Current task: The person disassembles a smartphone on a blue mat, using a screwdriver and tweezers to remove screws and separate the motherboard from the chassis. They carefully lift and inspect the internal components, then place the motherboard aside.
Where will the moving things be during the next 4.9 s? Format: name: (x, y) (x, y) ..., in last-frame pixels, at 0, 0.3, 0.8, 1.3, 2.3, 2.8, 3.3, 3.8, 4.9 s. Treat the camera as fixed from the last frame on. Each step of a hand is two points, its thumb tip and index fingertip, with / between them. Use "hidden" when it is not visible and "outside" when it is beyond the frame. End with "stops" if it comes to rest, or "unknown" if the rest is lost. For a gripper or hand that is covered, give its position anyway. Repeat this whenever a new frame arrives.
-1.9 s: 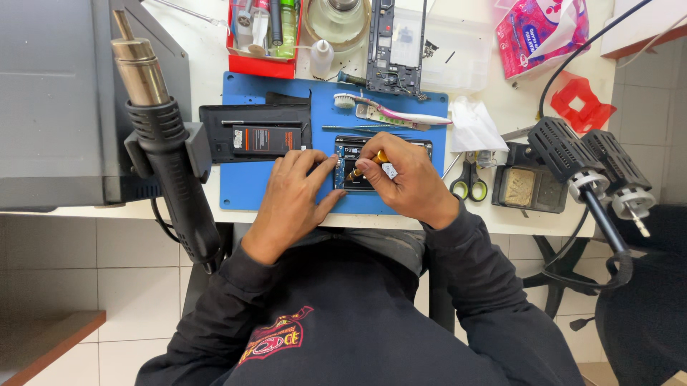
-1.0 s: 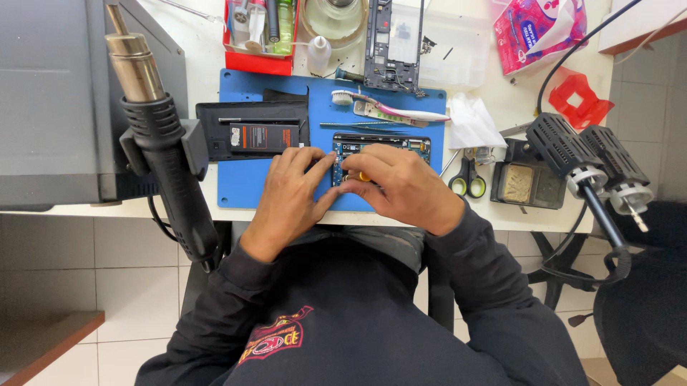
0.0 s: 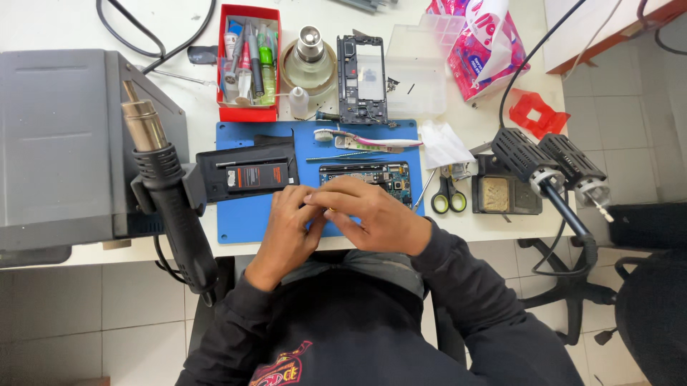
gold precision screwdriver: (328, 207) (324, 210) hidden hidden hidden hidden (321, 201) hidden (336, 189)
left hand: (327, 212)/(324, 214) (321, 212)/(319, 210) (331, 220)/(324, 212) (333, 211)/(329, 205) (327, 213)/(323, 210) (322, 211)/(317, 213) (329, 209)/(322, 210) (329, 209)/(321, 207) (334, 223)/(331, 192)
right hand: (326, 213)/(307, 201) (318, 213)/(306, 195) (321, 218)/(309, 205) (328, 205)/(313, 195) (325, 203)/(312, 190) (318, 210)/(307, 195) (317, 205)/(311, 192) (314, 212)/(308, 188) (332, 198)/(324, 165)

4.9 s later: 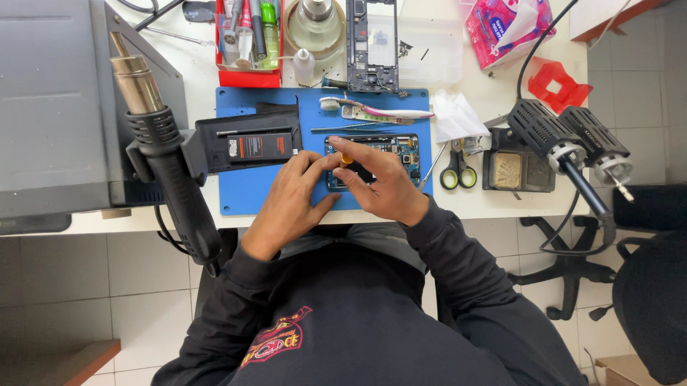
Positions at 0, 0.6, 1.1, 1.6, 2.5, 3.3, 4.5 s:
gold precision screwdriver: (345, 161) (364, 150) (366, 150) (379, 139) (419, 139) (360, 141) (389, 120)
left hand: (340, 197)/(338, 164) (336, 186)/(334, 179) (332, 178)/(330, 182) (329, 172)/(328, 175) (331, 169)/(329, 172) (295, 123)/(295, 131) (283, 120)/(283, 118)
right hand: (340, 170)/(332, 135) (362, 148)/(374, 108) (368, 146)/(383, 106) (380, 134)/(398, 100) (425, 120)/(439, 90) (348, 142)/(339, 130) (389, 115)/(385, 95)

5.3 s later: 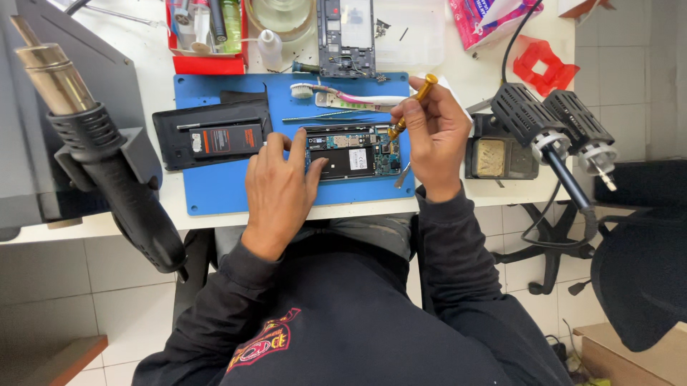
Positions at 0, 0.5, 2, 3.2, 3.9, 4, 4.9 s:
opened smartphone with exposed motherboard: (352, 153) (352, 153) (345, 154) (349, 151) (325, 168) stops
gold precision screwdriver: (409, 110) (406, 115) (411, 122) (413, 113) (376, 131) (358, 135) (355, 121)
left hand: (321, 158)/(302, 135) (330, 154)/(322, 137) (375, 144)/(370, 142) (365, 182)/(367, 139) (339, 196)/(335, 149) (334, 199)/(329, 150) (318, 204)/(299, 140)
right hand: (410, 101)/(409, 80) (401, 108)/(401, 96) (408, 115)/(399, 114) (409, 111)/(406, 104) (365, 131)/(359, 124) (345, 133)/(339, 131) (333, 117)/(334, 110)

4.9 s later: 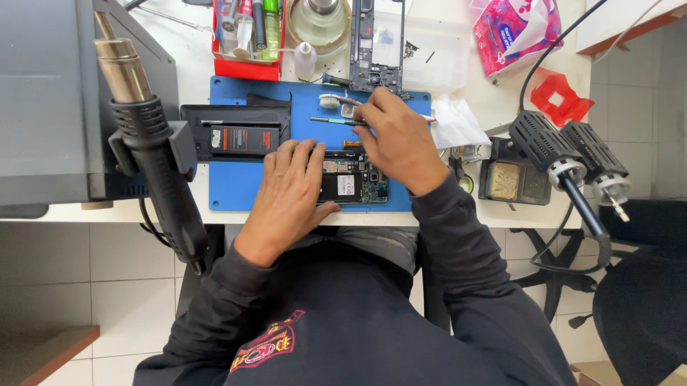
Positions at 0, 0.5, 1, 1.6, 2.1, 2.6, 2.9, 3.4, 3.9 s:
green metal tweezers: (354, 122) (413, 133) (436, 155) (443, 168) (437, 166) (434, 171) (431, 171) (436, 165) (428, 158)
left hand: (333, 210)/(322, 147) (343, 209)/(336, 146) (381, 211)/(379, 159) (383, 188)/(379, 147) stops
right hand: (356, 127)/(358, 121) (392, 144)/(401, 129) (426, 149)/(420, 143) (414, 158)/(418, 152) (406, 163)/(414, 153) (405, 161)/(411, 157) (403, 163)/(408, 157) (406, 158)/(412, 149) (399, 147)/(404, 146)

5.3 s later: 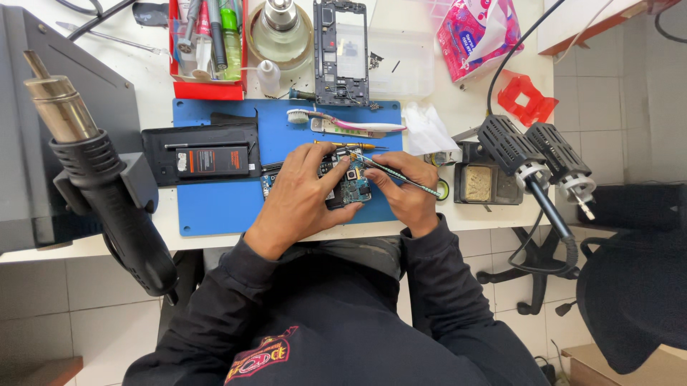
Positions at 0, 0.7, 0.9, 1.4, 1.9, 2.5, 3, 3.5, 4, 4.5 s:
opened smartphone with exposed motherboard: (317, 183) (316, 184) (316, 183) (317, 182) (331, 185) (340, 180) (338, 181) (338, 177) (337, 177) (331, 176)
green metal tweezers: (397, 176) (400, 176) (400, 176) (404, 174) (430, 134) (427, 120) (436, 165) (416, 185) (409, 185) (398, 185)
tiny dark phone component: hidden hidden hidden (358, 151) (392, 94) (397, 88) stops
left hand: (355, 201)/(349, 160) (355, 202)/(349, 160) (355, 201)/(348, 160) (356, 201)/(349, 161) (368, 206)/(365, 168) (378, 203)/(372, 167) (375, 200)/(369, 161) (378, 192)/(368, 155) (381, 188)/(366, 152) (377, 185)/(360, 150)
right hand: (367, 168)/(374, 160) (368, 168)/(375, 161) (368, 168)/(375, 161) (374, 165)/(382, 159) (406, 114)/(415, 112) (404, 101)/(416, 101) (408, 154)/(413, 147) (393, 172)/(400, 166) (386, 169)/(392, 163) (375, 171)/(382, 165)

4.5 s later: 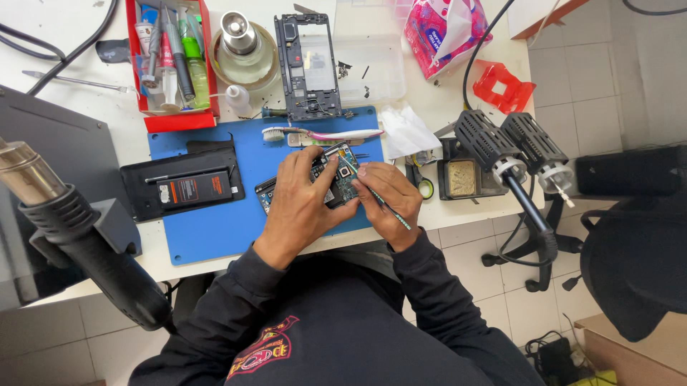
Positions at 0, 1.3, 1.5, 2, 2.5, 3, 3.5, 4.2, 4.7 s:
opened smartphone with exposed motherboard: (310, 189) (313, 193) (313, 193) (309, 192) (303, 192) (299, 193) (297, 196) (303, 205) (305, 205)
green metal tweezers: (375, 192) (380, 190) (381, 189) (395, 182) (395, 193) (395, 193) (396, 194) (387, 189) (349, 214)
left hand: (357, 192)/(336, 160) (360, 195)/(337, 162) (360, 195)/(338, 162) (354, 193)/(331, 159) (346, 191)/(320, 157) (341, 192)/(314, 159) (340, 197)/(312, 161) (347, 227)/(325, 178) (271, 218)/(267, 199)
right hand: (351, 181)/(356, 174) (356, 176)/(364, 169) (357, 174)/(365, 168) (375, 172)/(380, 166) (373, 181)/(379, 177) (370, 184)/(372, 181) (365, 187)/(370, 186) (356, 182)/(358, 174) (322, 211)/(320, 202)

